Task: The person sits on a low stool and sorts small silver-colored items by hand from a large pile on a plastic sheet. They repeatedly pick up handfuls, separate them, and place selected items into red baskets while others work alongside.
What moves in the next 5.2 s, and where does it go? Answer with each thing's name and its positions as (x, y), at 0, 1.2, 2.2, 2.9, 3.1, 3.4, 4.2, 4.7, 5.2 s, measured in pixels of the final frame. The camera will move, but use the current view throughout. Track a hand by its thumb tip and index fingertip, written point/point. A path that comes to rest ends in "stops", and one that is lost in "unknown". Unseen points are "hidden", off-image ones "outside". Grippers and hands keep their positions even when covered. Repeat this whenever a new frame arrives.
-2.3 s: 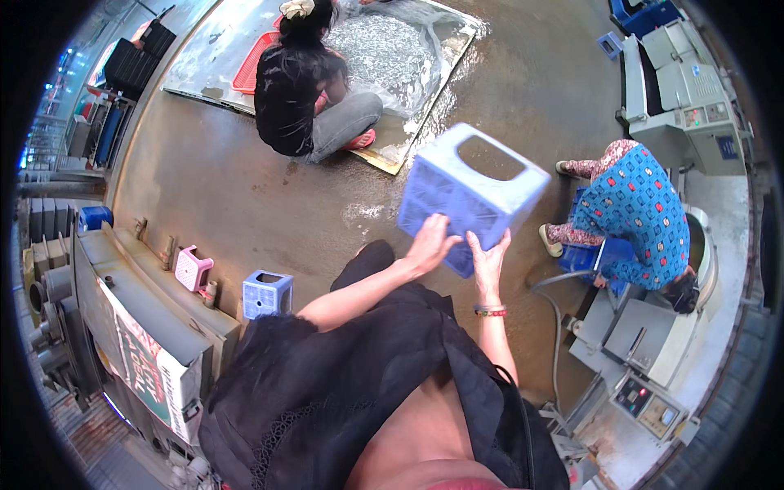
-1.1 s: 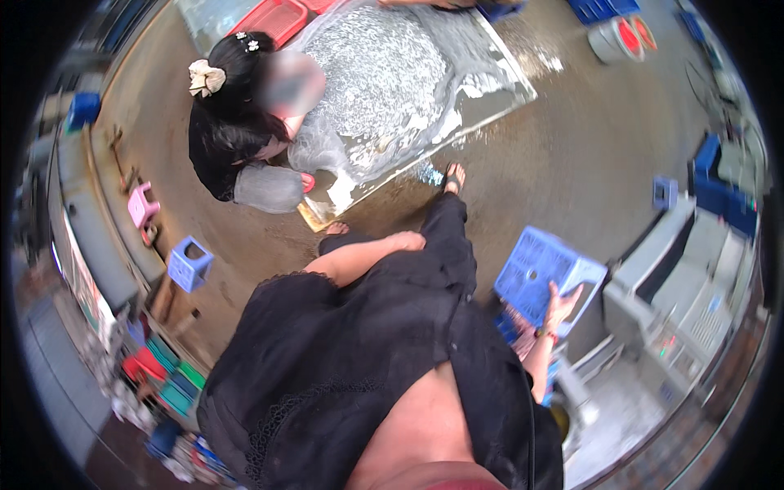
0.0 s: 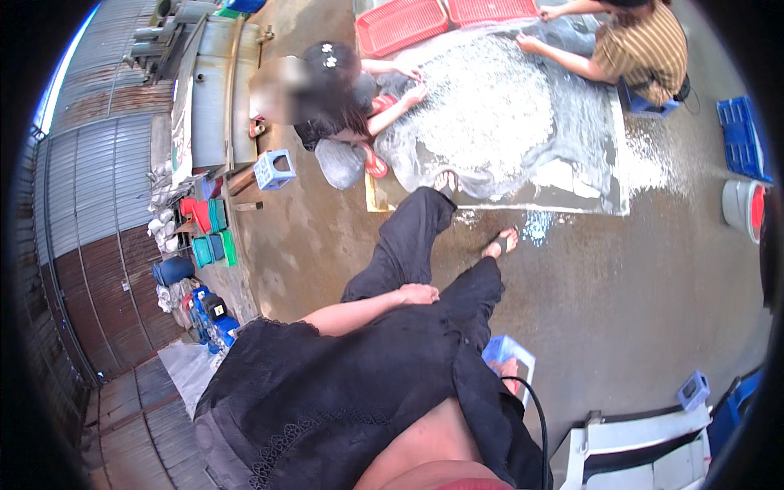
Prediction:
blue plastic stool: (510, 364) (476, 263) (475, 229) stops
translucent mesh sheet: (484, 181) (484, 181) (484, 181) (484, 181) (498, 190) (475, 151) (470, 188) stops
left hand: (437, 301)/(435, 301) (424, 209)/(401, 186) (424, 217)/(400, 201) (423, 192)/(426, 192) (426, 180)/(431, 180) (412, 146)/(418, 145) (400, 205)/(400, 200) (403, 203)/(402, 196) (392, 195)/(393, 188)
right hand: (490, 364)/(515, 356) (485, 297)/(485, 281) (496, 263)/(505, 257) (542, 184)/(553, 185) (527, 182)/(536, 185) (538, 156)/(540, 155) (506, 157)/(524, 144) (495, 134)/(496, 132) (499, 136)/(502, 129)

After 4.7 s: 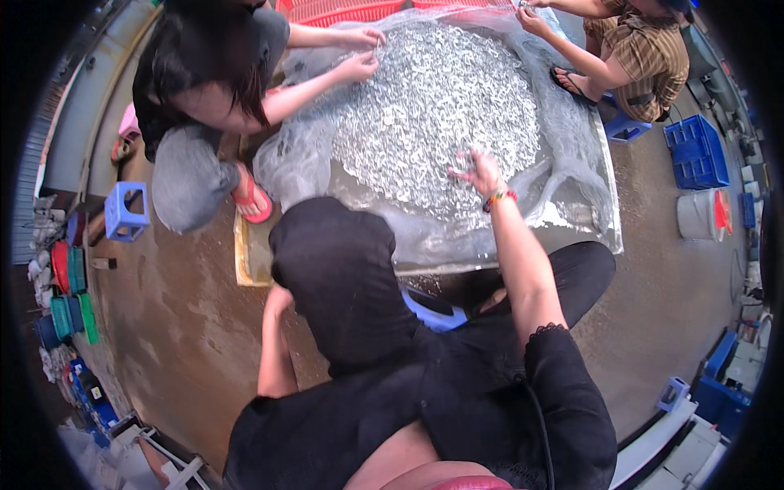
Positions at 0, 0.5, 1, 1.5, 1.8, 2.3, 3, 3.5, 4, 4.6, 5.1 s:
handful of small silver pieces: hidden hidden hidden (483, 187) (479, 195) (458, 181) (467, 178) (455, 178) (448, 184) (454, 193) (474, 180)
left hand: (302, 269)/(298, 256) (282, 253)/(284, 239) outside (444, 159)/(453, 152) (426, 180)/(428, 171) (424, 177)/(421, 163) (422, 194)/(419, 193) (414, 161)/(423, 164) (426, 181)/(415, 176) (428, 171)/(431, 166) (427, 182)/(430, 174)
right hand: (470, 147)/(466, 146) (487, 144)/(485, 137) (458, 157)/(461, 155) (487, 182)/(482, 176) (473, 185)/(471, 183) (454, 175)/(452, 174) (472, 174)/(468, 167) (464, 168)/(454, 168) (438, 182)/(444, 183) (454, 185)/(450, 176) (500, 171)/(472, 159)

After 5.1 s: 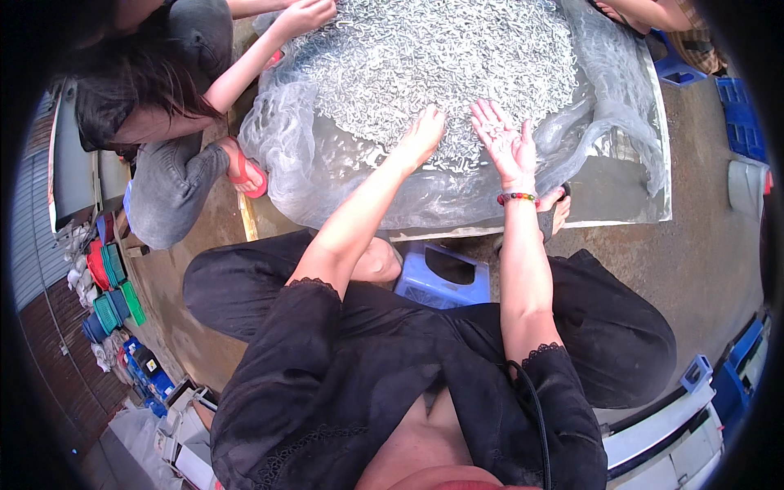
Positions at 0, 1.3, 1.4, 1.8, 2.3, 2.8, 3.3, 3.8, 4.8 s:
handful of small silver pieces: (494, 127) (462, 145) (463, 148) (490, 137) (496, 141) (476, 139) (485, 135) (478, 149) (512, 139)
left hand: (439, 128)/(442, 118) (424, 142)/(422, 134) (426, 148)/(423, 139) (436, 136)/(418, 135) (440, 135)/(433, 131) (441, 142)/(437, 132) (431, 118)/(443, 119) (456, 137)/(445, 128) (450, 146)/(446, 139)
right hand: (527, 116)/(490, 100) (455, 147)/(463, 140) (452, 145)/(460, 143) (476, 133)/(491, 141) (492, 128)/(486, 120) (471, 126)/(471, 112) (470, 133)/(473, 133) (465, 148)/(469, 150) (512, 119)/(505, 122)

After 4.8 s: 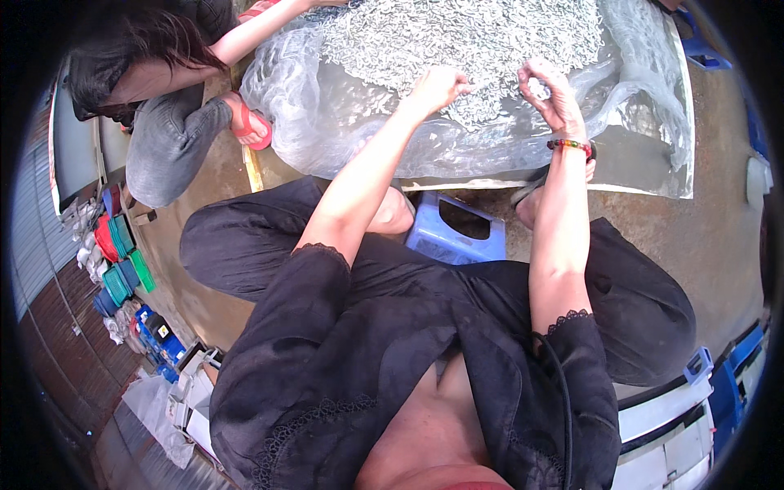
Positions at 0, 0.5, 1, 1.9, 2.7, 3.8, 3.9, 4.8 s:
handful of small silver pieces: (537, 88) (505, 94) (488, 85) (492, 88) (521, 97) (515, 90) (520, 88) (502, 61)
left hand: (469, 94)/(464, 88) (460, 75)/(458, 73) (471, 85)/(456, 81) (474, 95)/(470, 88) (470, 81)/(457, 75) (451, 99)/(444, 92) (444, 102)/(439, 91) (500, 46)/(503, 34)
right hand: (536, 68)/(529, 71) (498, 75)/(491, 78) (477, 85)/(485, 78) (486, 89)/(493, 81) (507, 84)/(507, 81) (509, 70)/(502, 70) (524, 70)/(510, 65) (515, 52)/(502, 42)

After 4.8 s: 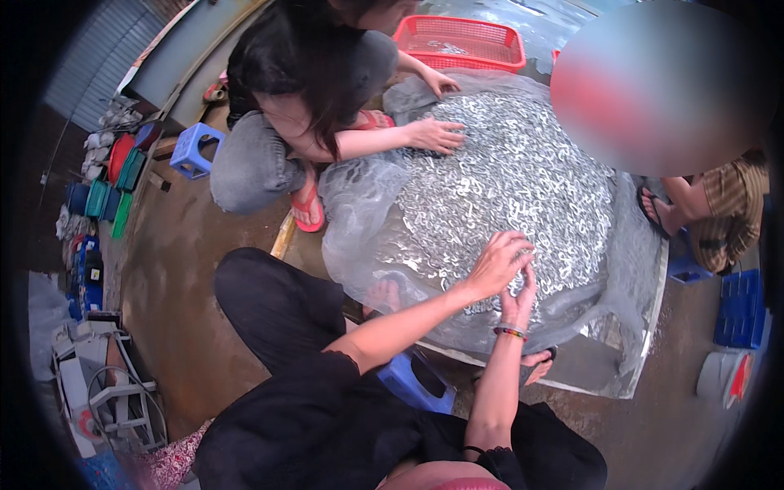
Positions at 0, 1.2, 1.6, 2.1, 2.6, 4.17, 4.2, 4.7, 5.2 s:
handful of small silver pieces: hidden hidden hidden (485, 278) (512, 296) (508, 292) (508, 292) (493, 292) (486, 289)
left hand: (523, 261)/(529, 252) (482, 288)/(486, 280) (459, 304)/(466, 297) (443, 252)/(441, 248) (501, 282)/(491, 282) (471, 281)/(464, 277) (471, 280)/(463, 277) (464, 275)/(458, 276) (479, 268)/(474, 271)
right hand: (530, 265)/(524, 254) (588, 278)/(604, 273) (521, 273)/(525, 263) (482, 275)/(486, 267) (512, 293)/(521, 267) (510, 282)/(507, 271) (511, 282)/(508, 272) (485, 288)/(494, 286) (501, 269)/(483, 272)

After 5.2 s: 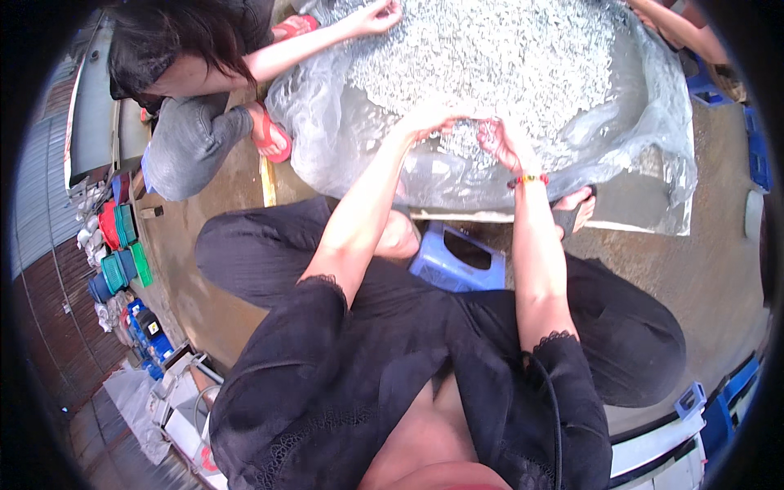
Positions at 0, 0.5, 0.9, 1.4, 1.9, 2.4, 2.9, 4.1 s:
handful of small silver pieces: (490, 135) (506, 124) (504, 129) (529, 109) (502, 136) (506, 126) (508, 128) (498, 146)
left hand: (470, 112)/(466, 118) (478, 106)/(469, 107) (488, 114)/(479, 109) (444, 81)/(455, 84) (461, 134)/(455, 126) (441, 126)/(425, 122) (462, 117)/(462, 119) (463, 134)/(457, 127)
right hand: (497, 106)/(479, 117) (504, 111)/(492, 99) (499, 119)/(488, 106) (537, 97)/(526, 91) (491, 133)/(499, 131) (499, 127)/(510, 117) (496, 121)/(505, 119) (490, 143)/(493, 144)

